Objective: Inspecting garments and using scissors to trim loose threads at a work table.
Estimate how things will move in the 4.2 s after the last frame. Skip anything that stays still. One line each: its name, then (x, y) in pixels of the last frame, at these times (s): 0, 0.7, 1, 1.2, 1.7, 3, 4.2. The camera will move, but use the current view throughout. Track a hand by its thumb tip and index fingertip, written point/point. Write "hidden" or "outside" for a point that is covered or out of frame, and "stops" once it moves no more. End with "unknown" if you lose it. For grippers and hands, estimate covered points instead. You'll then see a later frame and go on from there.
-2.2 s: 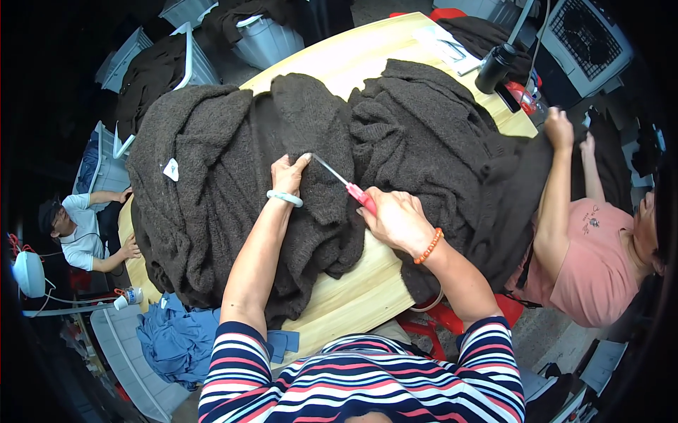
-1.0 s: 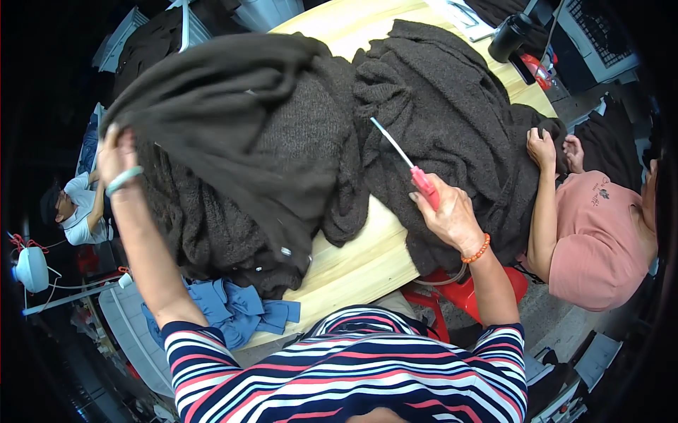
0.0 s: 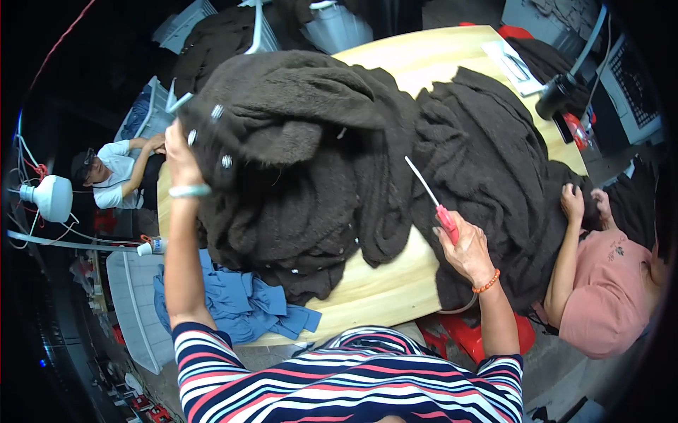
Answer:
red-handled trimming tool: (441, 210) (364, 198) (317, 170) (297, 151) (406, 160) (403, 211) (400, 218)
dark brown buttoned cardigan: (291, 122) (308, 150) (299, 147) (280, 153) (257, 168) (334, 154) (340, 153)
left hand: (202, 131)/(197, 110) (289, 205)/(299, 179) (238, 195)/(250, 189) (189, 195)/(190, 190) (175, 148)/(176, 145) (343, 166)/(345, 160) (351, 175)/(351, 172)
right hand: (441, 230)/(444, 214) (368, 220)/(371, 207) (324, 200)/(328, 175) (304, 184)/(310, 158) (382, 209)/(378, 175) (405, 229)/(417, 224) (405, 237)/(414, 230)

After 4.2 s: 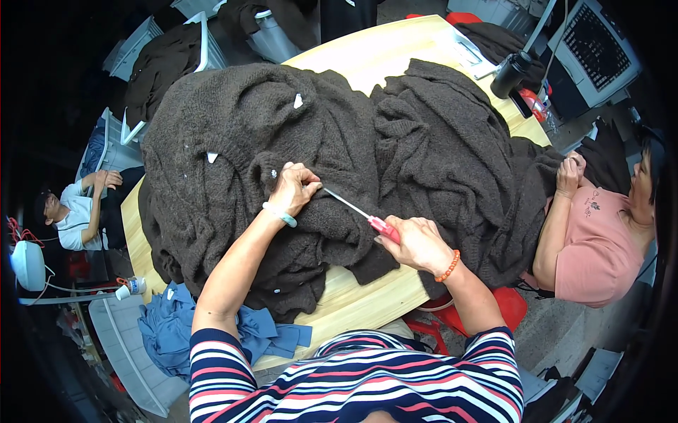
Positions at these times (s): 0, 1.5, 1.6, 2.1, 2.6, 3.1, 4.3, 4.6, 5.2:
red-handled trimming tool: (374, 221) (322, 228) (316, 232) (321, 227) (324, 255) hidden (428, 265) (446, 279) (480, 282)
dark brown buttoned cardigan: (302, 164) (275, 168) (274, 167) (278, 169) (292, 175) (421, 141) (457, 154) (459, 158) (452, 149)
left hand: (317, 185)/(316, 181) (258, 191)/(260, 186) (258, 191)/(260, 185) (240, 182)/(237, 169) (284, 200)/(290, 185) (494, 317)/(519, 312) (411, 193)/(409, 182) (430, 221)/(428, 212) (398, 85)/(387, 84)
right hand: (382, 238)/(390, 230) (334, 244)/(343, 235) (333, 247)/(342, 239) (332, 245)/(340, 235) (341, 266)/(344, 253) (468, 160)/(467, 138) (428, 281)/(434, 259) (444, 294)/(449, 274) (474, 294)/(482, 277)

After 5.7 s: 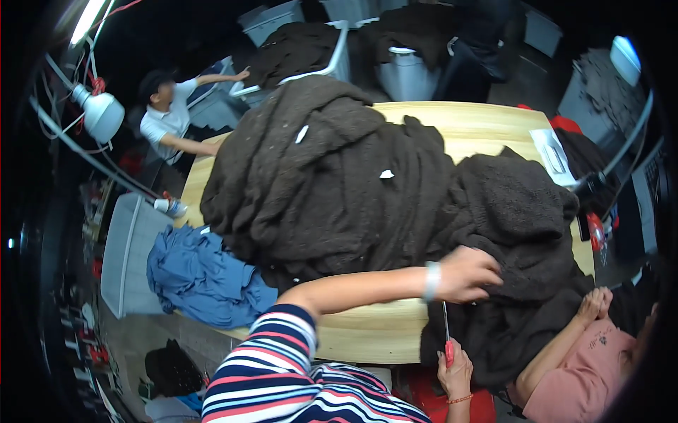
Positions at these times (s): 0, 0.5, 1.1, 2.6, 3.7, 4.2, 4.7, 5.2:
red-handled trimming tool: (448, 343) (375, 317) (275, 311) (197, 273) (197, 257) (202, 251) (212, 268) (196, 276)
pile of dark brown cardigans: (323, 185) (309, 182) (277, 180) stops
blue buttoned shirt: (207, 275) (207, 275) (207, 275) (197, 271) (185, 265) (181, 262) (197, 275) (195, 277)
left hand: (481, 292)/(497, 278) (282, 200)/(280, 205) (215, 284)/(206, 269) (169, 269)/(165, 263) (146, 266)/(148, 265) (138, 264)/(138, 258) (174, 301)/(174, 290) (180, 290)/(181, 293)
right hand: (441, 356)/(451, 339) (372, 331)/(374, 312) (278, 323)/(274, 304) (199, 288)/(196, 270) (199, 270)/(197, 257) (205, 265)/(200, 251) (214, 282)/(210, 266) (195, 288)/(195, 270)

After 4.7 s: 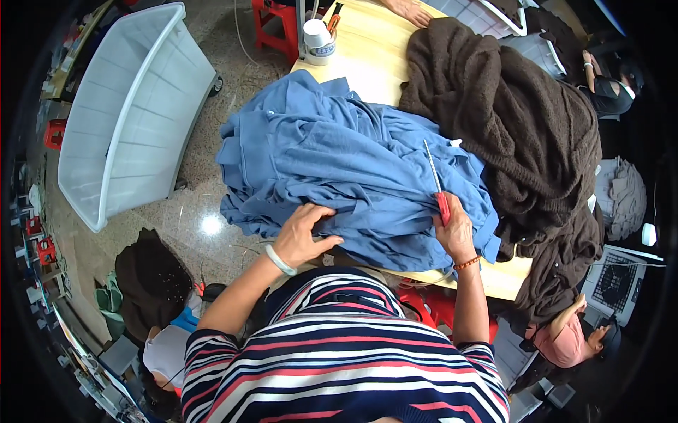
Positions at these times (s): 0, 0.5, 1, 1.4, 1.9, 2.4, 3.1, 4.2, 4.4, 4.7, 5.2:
red-handled trimming tool: (441, 196) (450, 216) (418, 271) (423, 253) (410, 243) (411, 239) (379, 237) (451, 99) (436, 85) (437, 125) (387, 154)
blue buttoned shirt: (350, 180) (366, 190) (369, 196) (363, 192) (352, 184) (351, 181) (354, 192) (455, 116) (428, 112) (407, 101) (407, 101)
blue buttoned shirt: hidden hidden hidden hidden hidden hidden hidden (347, 171) (347, 171) (347, 171) (327, 190)
left hand: (339, 237)/(330, 213) (353, 215)/(355, 221) (325, 206)/(338, 208) (348, 231)/(336, 231) (322, 204)/(315, 199) (324, 192)/(303, 181) (321, 215)/(324, 211) (475, 85)/(461, 83) (380, 80)/(373, 46) (292, 166)/(292, 146) (284, 226)/(280, 196)
right hand: (438, 217)/(440, 193) (441, 233)/(449, 206) (424, 288)/(422, 269) (425, 267)/(422, 245) (416, 257)/(411, 235) (416, 254)/(412, 233) (396, 252)/(395, 233) (443, 111)/(441, 93) (438, 107)/(438, 85) (439, 145)/(437, 116) (394, 172)/(385, 144)

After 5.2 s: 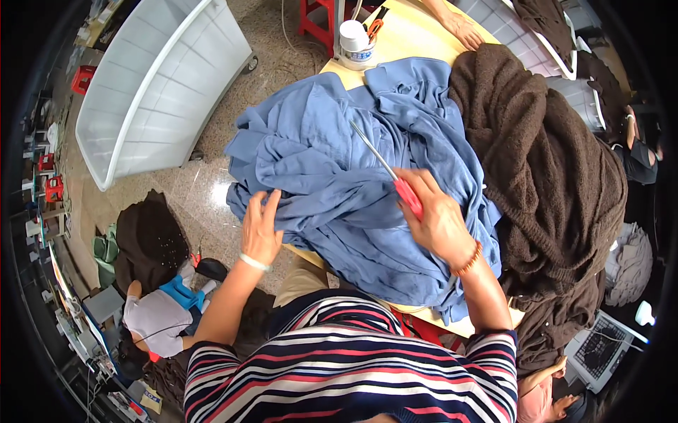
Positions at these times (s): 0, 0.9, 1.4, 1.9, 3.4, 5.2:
red-handled trimming tool: (399, 184) (424, 205) (411, 212) (395, 265) (350, 246) (390, 241)
blue buttoned shirt: (334, 201) (348, 187) (357, 197) (364, 216) (355, 192) (316, 198)
left hand: (281, 229)/(282, 199) (333, 238)/(324, 234) (338, 238)/(325, 228) (327, 229)/(334, 218) (312, 212)/(312, 213) (253, 233)/(252, 227)
right hand: (403, 205)/(400, 173) (429, 229)/(424, 203) (415, 234)/(410, 206) (400, 282)/(396, 259) (364, 266)/(373, 251) (407, 251)/(399, 232)

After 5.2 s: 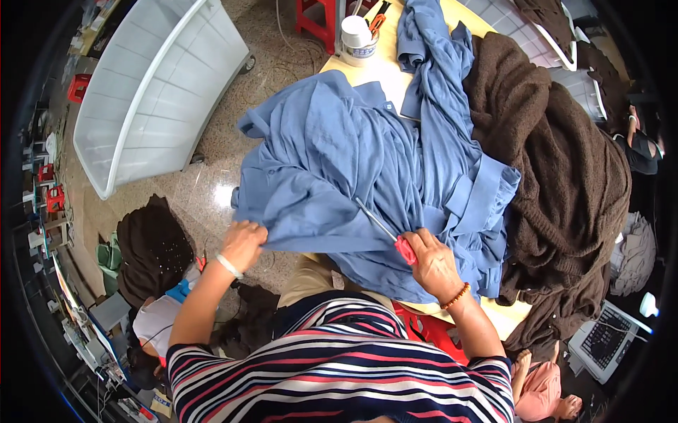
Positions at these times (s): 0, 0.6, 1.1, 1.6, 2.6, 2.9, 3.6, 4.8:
red-handled trimming tool: (399, 242) (380, 232) (376, 264) (373, 283) (377, 295) (373, 286) (332, 243) (366, 247)
blue buttoned shirt: (323, 201) (322, 212) (318, 216) (329, 227) (334, 237) (333, 235) (321, 224) (313, 218)
left hand: (261, 238)/(259, 232) (293, 242)/(287, 242) (269, 209)/(261, 198) (294, 200)/(287, 184) (312, 247)/(317, 245) (307, 247)/(312, 248) (295, 219)/(295, 222) (274, 237)/(256, 225)
right hand: (416, 252)/(408, 233) (387, 244)/(381, 225) (395, 273)/(384, 259) (390, 282)/(385, 276) (393, 303)/(391, 289) (391, 298)/(388, 285) (348, 256)/(354, 246) (375, 261)/(369, 244)

